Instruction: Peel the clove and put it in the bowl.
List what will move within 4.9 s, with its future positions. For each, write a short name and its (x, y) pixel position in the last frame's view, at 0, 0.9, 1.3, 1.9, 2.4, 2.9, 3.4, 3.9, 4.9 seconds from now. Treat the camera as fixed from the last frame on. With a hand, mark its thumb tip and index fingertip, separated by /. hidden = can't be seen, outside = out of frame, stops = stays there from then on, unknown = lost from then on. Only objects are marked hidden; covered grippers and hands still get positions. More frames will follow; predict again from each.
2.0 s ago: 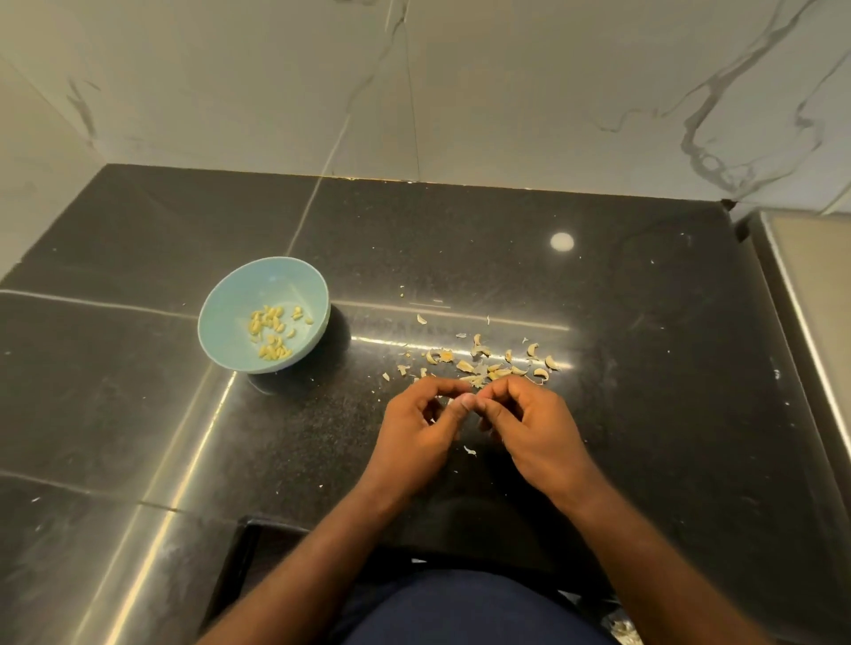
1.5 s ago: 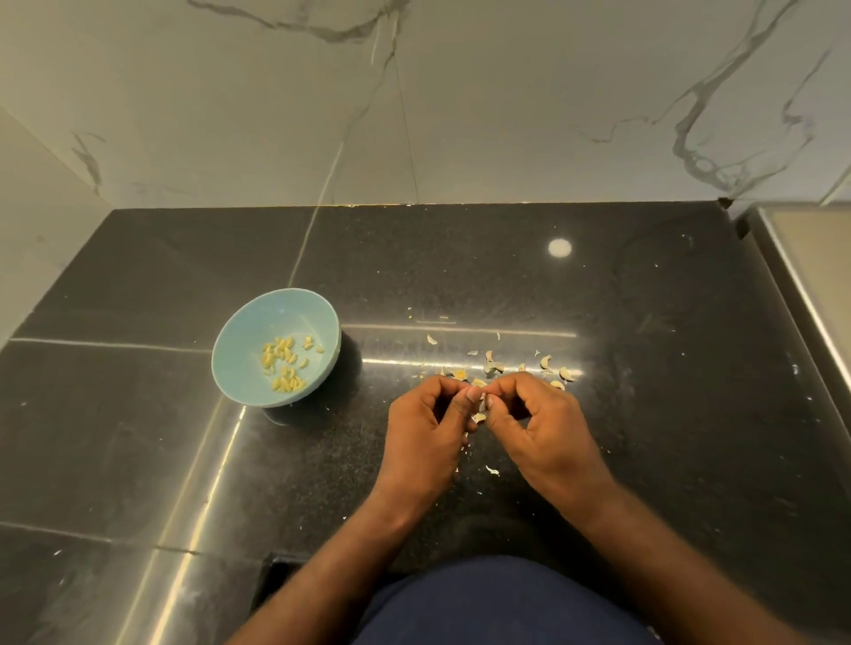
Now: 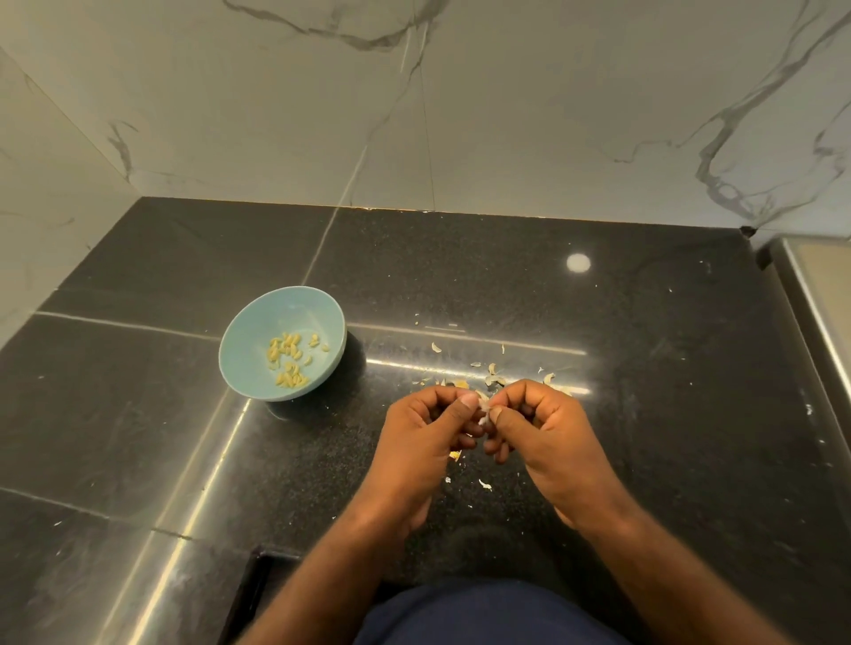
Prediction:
small garlic clove: (484, 402) (481, 401) (473, 401) (474, 414) (470, 411) (470, 408) (474, 404) (475, 406) (472, 413)
left hand: (471, 399)/(482, 402) (471, 395)/(480, 411) (465, 400)/(475, 413) (474, 420)/(465, 435) (467, 398)/(465, 430) (457, 391)/(466, 435) (470, 398)/(474, 418) (471, 403)/(479, 418) (474, 421)/(482, 425)
right hand: (490, 410)/(485, 416) (490, 411)/(475, 403) (495, 409)/(483, 375) (478, 407)/(479, 443) (479, 409)/(477, 421) (478, 415)/(470, 413) (482, 409)/(472, 410) (486, 405)/(472, 407) (479, 415)/(469, 413)

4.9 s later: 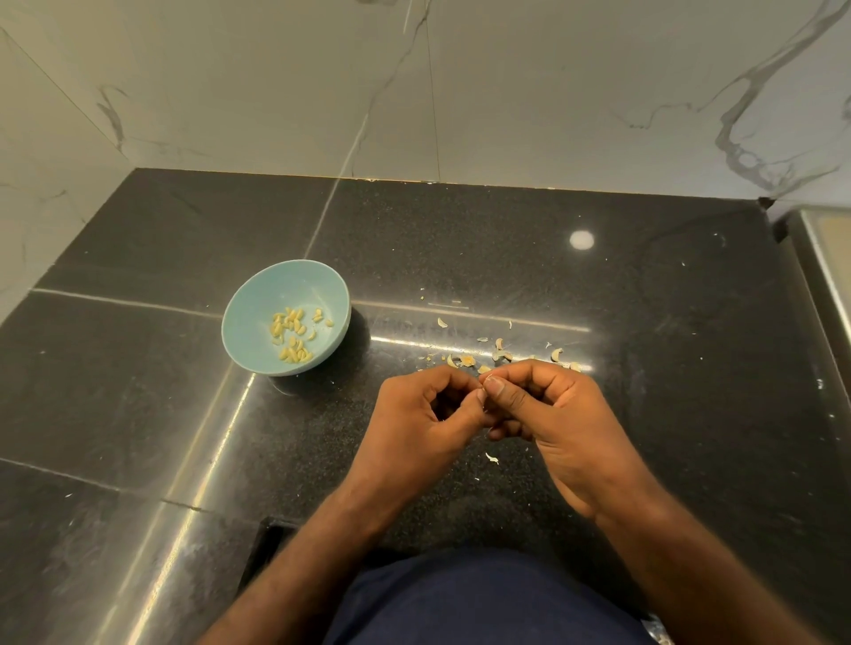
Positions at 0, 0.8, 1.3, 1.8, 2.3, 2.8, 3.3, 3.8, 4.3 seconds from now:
left hand: (485, 395)/(493, 398) (473, 397)/(478, 399) (471, 408)/(472, 426) (469, 391)/(468, 430) (474, 393)/(470, 419) (465, 382)/(476, 419) (457, 387)/(472, 378) (468, 388)/(480, 391) (467, 385)/(473, 385)
right hand: (490, 389)/(480, 387) (493, 395)/(480, 402) (486, 400)/(483, 413) (477, 392)/(486, 412) (477, 381)/(480, 424) (480, 394)/(472, 404) (493, 383)/(475, 374) (487, 389)/(472, 401) (476, 389)/(464, 383)

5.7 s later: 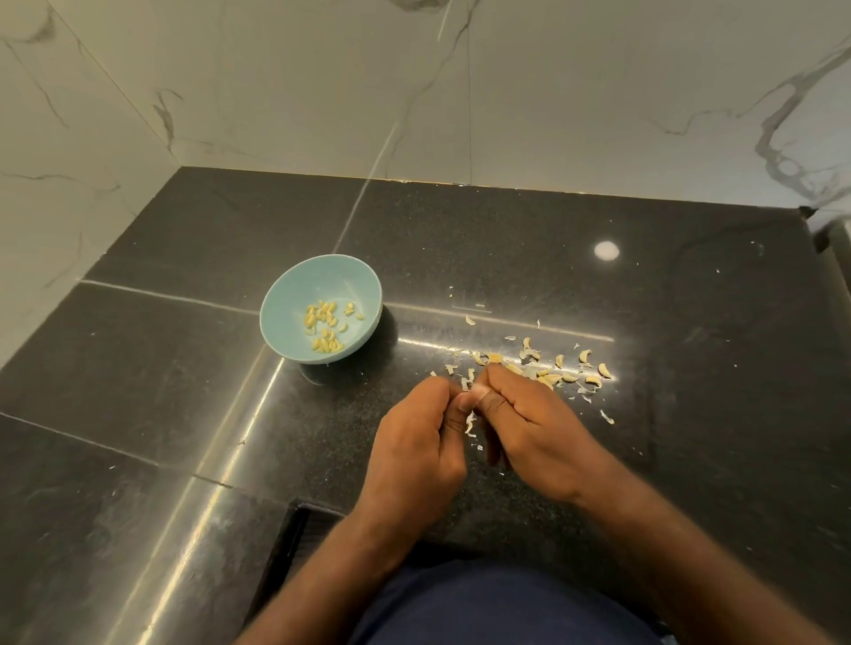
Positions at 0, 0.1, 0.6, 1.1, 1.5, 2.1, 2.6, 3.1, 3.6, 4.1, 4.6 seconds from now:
small garlic clove: (468, 392) (460, 391) (404, 365) (362, 209) (362, 209) (362, 209) (402, 220) hidden hidden hidden hidden
curved garlic clove: hidden hidden hidden hidden hidden hidden hidden hidden (480, 357) (476, 345) (483, 385)
left hand: (468, 394)/(463, 416) (454, 392)/(450, 410) (373, 355)/(389, 374) (382, 372)/(382, 359) (348, 344)/(352, 328) (413, 344)/(424, 346) (431, 335)/(437, 344) (434, 338)/(436, 347) (433, 345)/(438, 343) (434, 343)/(439, 343) (467, 384)/(474, 381)
right hand: (470, 384)/(476, 418) (461, 383)/(467, 421) (431, 326)/(426, 332) (371, 344)/(360, 357) (363, 340)/(356, 329) (395, 253)/(397, 269) (410, 221)/(413, 220) (461, 315)/(450, 305) (485, 356)/(484, 361) (478, 344)/(475, 352) (493, 395)/(489, 377)

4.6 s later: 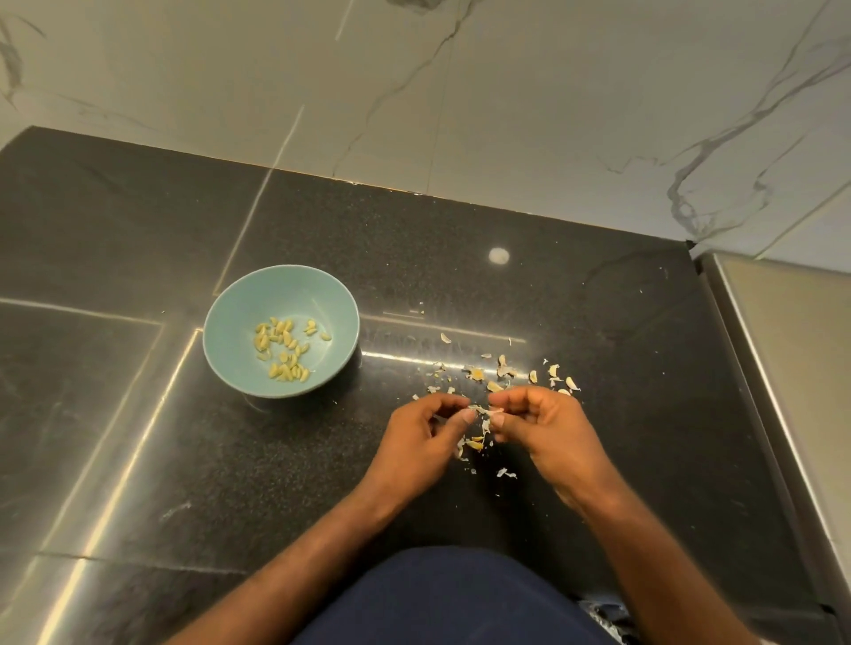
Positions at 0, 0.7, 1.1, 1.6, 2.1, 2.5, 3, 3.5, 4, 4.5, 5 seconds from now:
curved garlic clove: (484, 411) (456, 441) (452, 440) (468, 451) (494, 475) (484, 461) (499, 432) (479, 433) (482, 433) (468, 405) (460, 403)
left hand: (472, 411)/(474, 407) (448, 440)/(455, 449) (450, 441)/(454, 442) (471, 447)/(471, 454) (487, 471)/(485, 480) (436, 440)/(433, 472) (435, 411)/(441, 413) (438, 410)/(445, 405) (445, 410)/(447, 413) (450, 404)/(458, 404) (451, 404)/(459, 400)
right hand: (492, 420)/(488, 402) (460, 443)/(454, 432) (454, 443)/(450, 433) (471, 455)/(466, 445) (500, 472)/(492, 468) (479, 452)/(477, 452) (498, 438)/(494, 436) (484, 432)/(478, 437) (490, 430)/(480, 440) (479, 402)/(467, 402) (468, 401)/(458, 405)

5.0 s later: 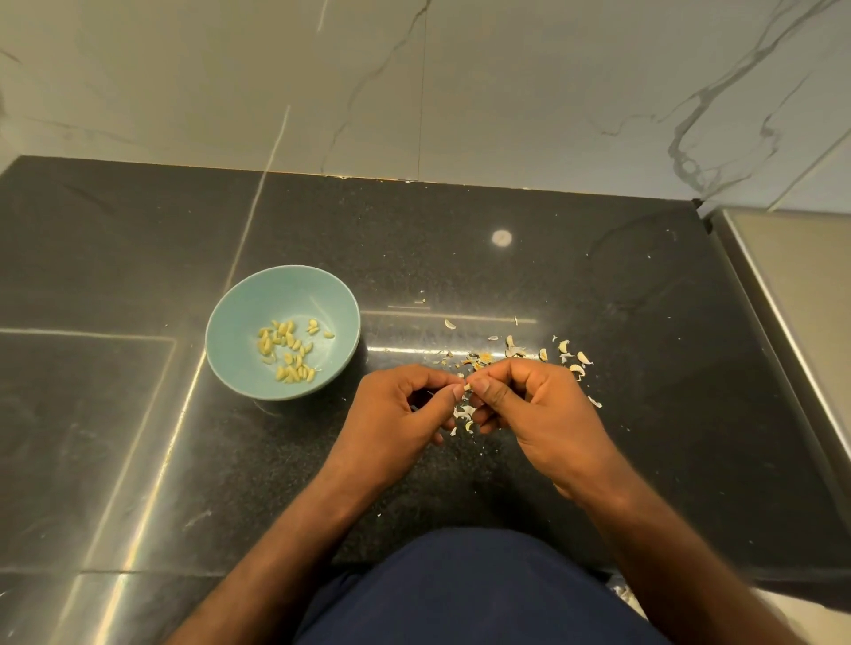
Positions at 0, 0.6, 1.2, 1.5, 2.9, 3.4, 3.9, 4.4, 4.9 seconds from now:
curved garlic clove: (467, 387) (467, 388) (484, 528) (484, 528) (476, 369) (461, 366) (465, 369) (496, 350) (481, 357)
left hand: (458, 389)/(466, 385) (453, 386)/(461, 394) (398, 418)/(410, 420) (427, 445)/(438, 435) (465, 384)/(479, 366) (464, 368)/(466, 368) (449, 369)/(462, 380) (435, 364)/(445, 373) (467, 360)/(481, 355)
right hand: (475, 385)/(465, 390) (476, 384)/(465, 380) (492, 426)/(480, 428) (478, 519)/(481, 504) (490, 372)/(478, 362) (474, 368)/(463, 360) (471, 378)/(457, 364) (499, 365)/(478, 352) (487, 366)/(471, 342)

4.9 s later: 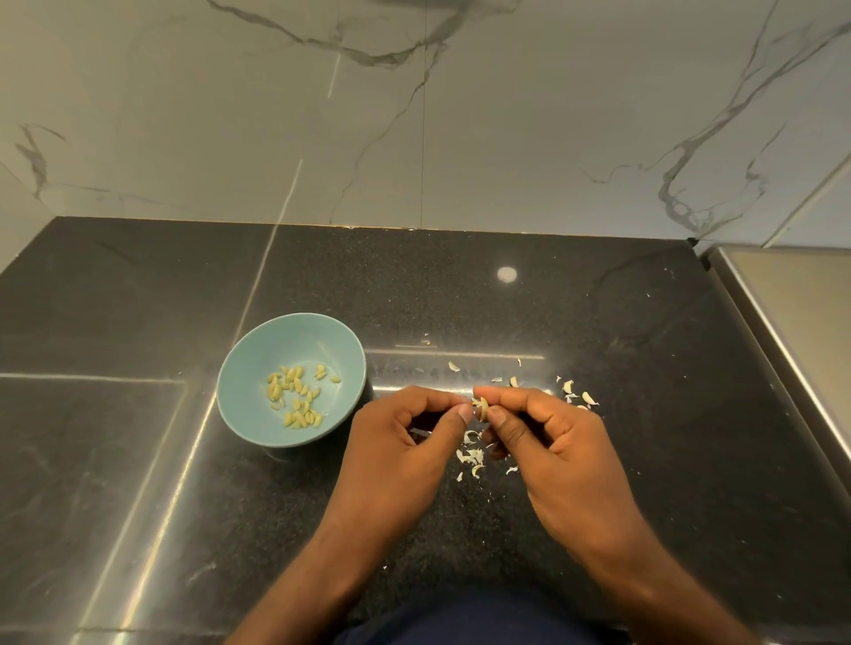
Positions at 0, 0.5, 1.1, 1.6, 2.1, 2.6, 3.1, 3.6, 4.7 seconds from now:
curved garlic clove: (480, 407) (470, 422) (469, 421) (470, 424) (490, 406) (479, 420) (475, 427) (473, 422) (478, 404)
left hand: (468, 408)/(481, 403) (466, 420)/(479, 423) (461, 419)/(473, 423) (463, 422)/(469, 431) (442, 399)/(455, 419) (467, 421)/(479, 423) (462, 427)/(474, 432) (461, 421)/(473, 426) (478, 411)/(483, 406)
right hand: (488, 413)/(472, 390) (479, 431)/(462, 403) (479, 434)/(470, 412) (474, 434)/(469, 424) (495, 413)/(482, 397) (487, 432)/(472, 409) (484, 433)/(470, 412) (482, 432)/(467, 413) (503, 406)/(496, 397)

